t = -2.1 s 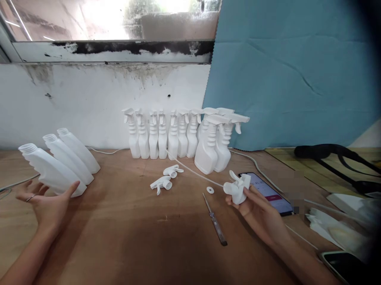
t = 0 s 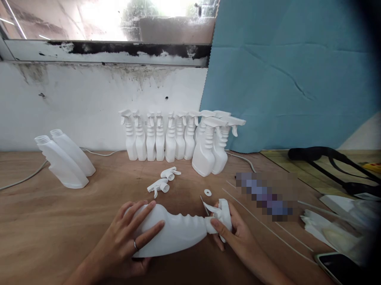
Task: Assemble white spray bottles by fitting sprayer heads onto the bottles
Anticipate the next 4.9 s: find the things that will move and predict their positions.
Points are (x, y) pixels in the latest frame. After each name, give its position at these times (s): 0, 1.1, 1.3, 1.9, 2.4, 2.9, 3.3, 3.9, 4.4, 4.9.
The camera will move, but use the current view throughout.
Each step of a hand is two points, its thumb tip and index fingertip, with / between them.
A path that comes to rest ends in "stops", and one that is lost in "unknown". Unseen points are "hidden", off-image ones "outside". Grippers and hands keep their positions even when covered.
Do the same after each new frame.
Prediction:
white plastic bottle: (168, 233) (171, 237) (174, 238) (183, 246) (186, 228) (192, 158) stops
white trigger sprayer head: (220, 218) (224, 225) (225, 227) (246, 225) (250, 201) (200, 131) (202, 124) stops
white trigger sprayer head: (158, 187) (158, 187) (158, 187) (158, 187) (158, 187) (164, 189) (169, 211) (173, 212) stops
small white washer: (208, 192) (208, 192) (208, 192) (208, 192) (208, 192) (208, 192) (208, 192) (208, 193) (204, 188) (176, 211)
left hand: (145, 243)/(163, 222) (147, 248)/(166, 226) (148, 246)/(169, 232) (161, 269)/(171, 227) (159, 252)/(175, 213) (163, 197)/(167, 183) (168, 215)/(174, 203) (172, 218)/(177, 208) (174, 220)/(180, 208) (174, 222)/(181, 208)
right hand: (211, 217)/(211, 210) (212, 216)/(215, 201) (210, 213)/(211, 206) (226, 235)/(210, 212) (190, 236)/(185, 209) (192, 161)/(200, 156) (190, 156)/(198, 154) (207, 185)/(207, 188) (205, 187)/(200, 189) (181, 219)/(175, 219)

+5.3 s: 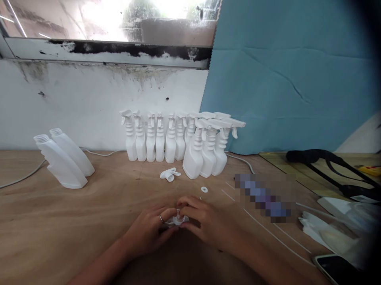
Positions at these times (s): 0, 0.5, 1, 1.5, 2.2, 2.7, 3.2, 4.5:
white trigger sprayer head: (176, 220) (179, 220) (177, 220) (177, 218) (177, 218) (174, 220) (173, 227) (256, 185)
white plastic bottle: (62, 165) (62, 165) (62, 165) (62, 165) (62, 165) (62, 165) (62, 165) (130, 189)
thin translucent dip tube: (266, 228) (266, 228) (269, 187) (272, 138) (202, 166) (178, 183) (158, 182) (209, 179)
left hand: (176, 227)/(179, 217) (175, 227)/(179, 219) (170, 225)/(180, 215) (170, 225)/(176, 209) (172, 224)/(180, 208) (174, 224)/(180, 212) (176, 227)/(175, 213) (123, 199)/(118, 177)
right hand: (184, 224)/(178, 220) (184, 221)/(176, 211) unknown

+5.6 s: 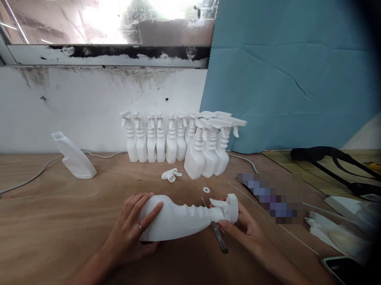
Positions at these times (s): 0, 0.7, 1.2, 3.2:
white trigger sprayer head: (227, 209) (227, 212) (230, 219) (272, 222)
white plastic bottle: (173, 219) (174, 221) (177, 224) (199, 237)
left hand: (153, 229)/(163, 205) (154, 232)/(164, 206) (153, 235)/(167, 209) (171, 263)/(179, 215)
right hand: (218, 216)/(214, 201) (219, 211)/(221, 200) (218, 212)/(223, 192) (203, 233)/(199, 202)

